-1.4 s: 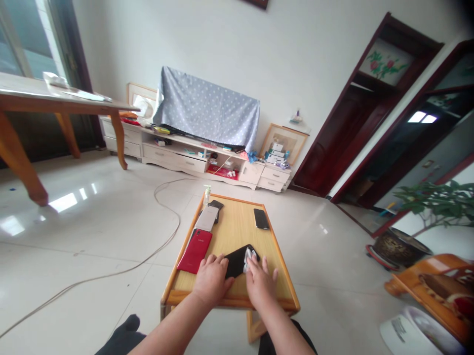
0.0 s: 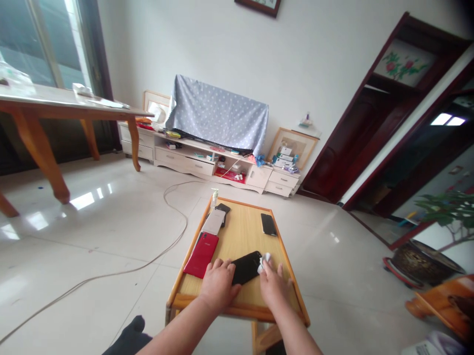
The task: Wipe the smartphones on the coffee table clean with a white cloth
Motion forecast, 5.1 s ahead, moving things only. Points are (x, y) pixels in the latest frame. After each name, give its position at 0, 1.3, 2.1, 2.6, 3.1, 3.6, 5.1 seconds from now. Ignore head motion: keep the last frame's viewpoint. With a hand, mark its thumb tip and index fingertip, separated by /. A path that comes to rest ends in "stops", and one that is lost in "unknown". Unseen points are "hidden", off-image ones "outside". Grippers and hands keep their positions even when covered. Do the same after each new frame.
white cloth: (264, 262) (250, 266) (250, 254) (260, 256) (267, 261) (268, 272) (247, 267)
left hand: (238, 287)/(237, 271) (237, 286)/(236, 271) (238, 285)/(237, 271) (238, 286)/(236, 271) (241, 288)/(238, 272) (238, 285)/(238, 275) (245, 272)/(247, 271)
right hand: (263, 273)/(261, 261) (252, 269)/(246, 265) (249, 266)/(245, 256) (257, 268)/(254, 256) (269, 266)/(266, 263) (264, 258)/(268, 266) (250, 260)/(249, 257)

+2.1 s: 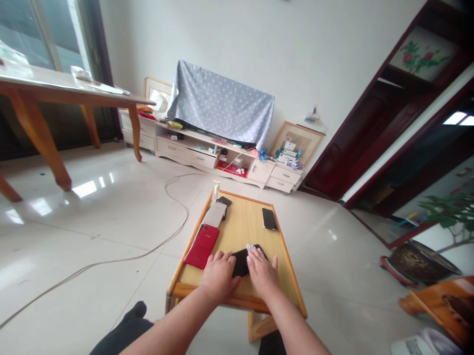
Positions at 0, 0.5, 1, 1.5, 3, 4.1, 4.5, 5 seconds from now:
black smartphone: (244, 261) (244, 262) (248, 263) (249, 263) (253, 258) (246, 259) (249, 259) (253, 250)
white cloth: (250, 248) (260, 250) (268, 256) (268, 267) (248, 261) (263, 248) (256, 253) (275, 250)
left hand: (237, 278)/(237, 264) (238, 279)/(237, 265) (241, 281)/(238, 265) (238, 278)/(238, 268) (246, 266)/(247, 265) (242, 269)/(244, 264) (245, 268)/(246, 266) (248, 258)/(251, 261)
right hand: (249, 260)/(246, 250) (257, 262)/(255, 251) (270, 260)/(266, 258) (264, 253)/(269, 261) (252, 255)/(250, 251) (261, 250)/(260, 246) (257, 252)/(255, 248) (280, 250)/(275, 249)

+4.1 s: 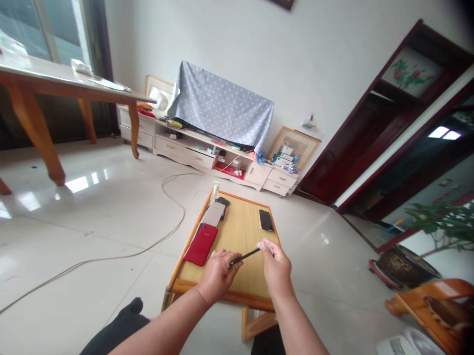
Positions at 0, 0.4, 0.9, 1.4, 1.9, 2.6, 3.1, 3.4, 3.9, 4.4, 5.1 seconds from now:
black smartphone: (246, 255) (249, 255) (253, 247) (250, 263) (253, 251) (248, 260) (251, 259) (252, 259) (250, 249) (251, 254) (247, 262)
white cloth: (262, 246) (256, 250) (273, 248) (264, 249) (255, 250) (255, 265) (260, 260) (261, 260) (262, 252) (269, 256) (255, 261)
left hand: (242, 264)/(244, 260) (245, 264)/(246, 262) (248, 254)/(251, 257) (252, 259)/(250, 261) (248, 260)/(253, 251) (247, 263)/(253, 255) (248, 264)/(253, 257) (249, 263)/(254, 256) (250, 253)/(253, 249) (250, 257)/(250, 241) (241, 264)/(243, 263)
right hand: (261, 246)/(260, 244) (257, 249)/(255, 245) (278, 247)/(273, 247) (269, 251)/(263, 247) (259, 254)/(255, 251) (260, 251)/(256, 260) (262, 249)/(259, 260) (265, 248)/(260, 256) (261, 255)/(256, 247) (262, 256)/(259, 254) (255, 263)/(250, 257)

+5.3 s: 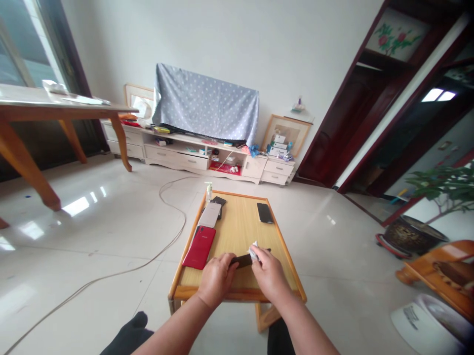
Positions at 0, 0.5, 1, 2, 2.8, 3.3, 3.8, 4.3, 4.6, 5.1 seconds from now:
black smartphone: (244, 260) (248, 256) (242, 259) (245, 256) (247, 255) (247, 254) (249, 252) (258, 249) (253, 256) (244, 250)
white cloth: (254, 251) (248, 266) (253, 260) (250, 259) (261, 251) (261, 252) (266, 251) (279, 242) (258, 245) (251, 244)
left hand: (235, 264)/(237, 261) (238, 264)/(239, 264) (236, 263)/(239, 263) (237, 262)/(238, 261) (237, 262)/(238, 261) (237, 261)/(238, 260) (235, 257)/(236, 256) (243, 252)/(242, 246) (248, 254)/(251, 248) (243, 254)/(247, 250)
right hand: (255, 259)/(249, 247) (251, 256)/(253, 267) (255, 248)/(255, 256) (253, 246)/(252, 254) (261, 240)/(262, 248) (262, 238)/(263, 246) (267, 246)/(263, 245) (276, 238)/(272, 239) (257, 247)/(255, 248) (258, 237)/(253, 232)

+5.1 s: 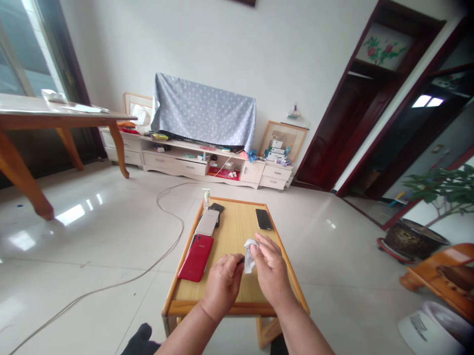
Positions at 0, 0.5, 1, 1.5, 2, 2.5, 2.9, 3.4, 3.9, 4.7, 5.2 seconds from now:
black smartphone: (242, 261) (248, 262) (242, 257) (242, 260) (247, 263) (245, 265) (244, 264) (244, 270) (252, 267) (255, 261) (257, 264)
white cloth: (250, 255) (265, 247) (252, 260) (254, 266) (260, 273) (258, 259) (256, 258) (255, 263) (239, 278) (248, 262) (275, 252)
left hand: (241, 266)/(246, 262) (241, 262)/(243, 258) (236, 253)/(237, 252) (244, 263)/(233, 253) (242, 279)/(238, 257) (238, 282)/(236, 260) (237, 281)/(236, 260) (237, 285)/(236, 264) (240, 284)/(238, 266) (246, 281)/(243, 261) (248, 280)/(243, 263)
right hand: (257, 247)/(252, 242) (267, 244)/(263, 237) (253, 257)/(250, 257) (261, 270)/(253, 261) (265, 277)/(260, 265) (263, 263)/(260, 253) (261, 260)/(257, 257) (259, 266)/(257, 268) (253, 285)/(244, 276) (256, 267)/(248, 258) (281, 254)/(279, 256)

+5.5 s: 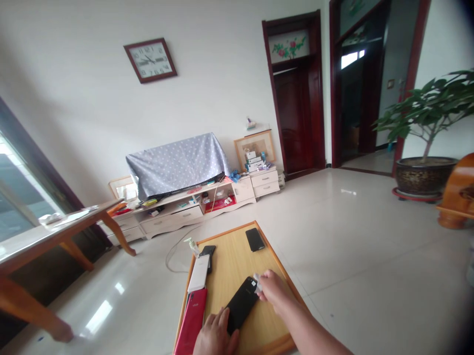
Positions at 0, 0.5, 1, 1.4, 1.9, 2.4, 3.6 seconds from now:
black smartphone: (241, 304) (237, 302) (234, 282) (245, 251) (255, 237) stops
white cloth: (258, 285) (252, 280) (255, 274) (261, 267) (264, 263) (266, 258) (261, 258)
left hand: (232, 331)/(228, 310) (233, 330)/(228, 324) (226, 288)/(226, 296) (242, 256)/(241, 261) (251, 243)/(252, 245) (253, 240)/(252, 241) (256, 241)/(253, 243)
right hand: (257, 277)/(260, 283) (251, 275)/(256, 278) (256, 269)/(258, 272) (262, 263)/(264, 267) (264, 257)/(265, 261) (265, 251)/(269, 248) (260, 251)/(260, 255)

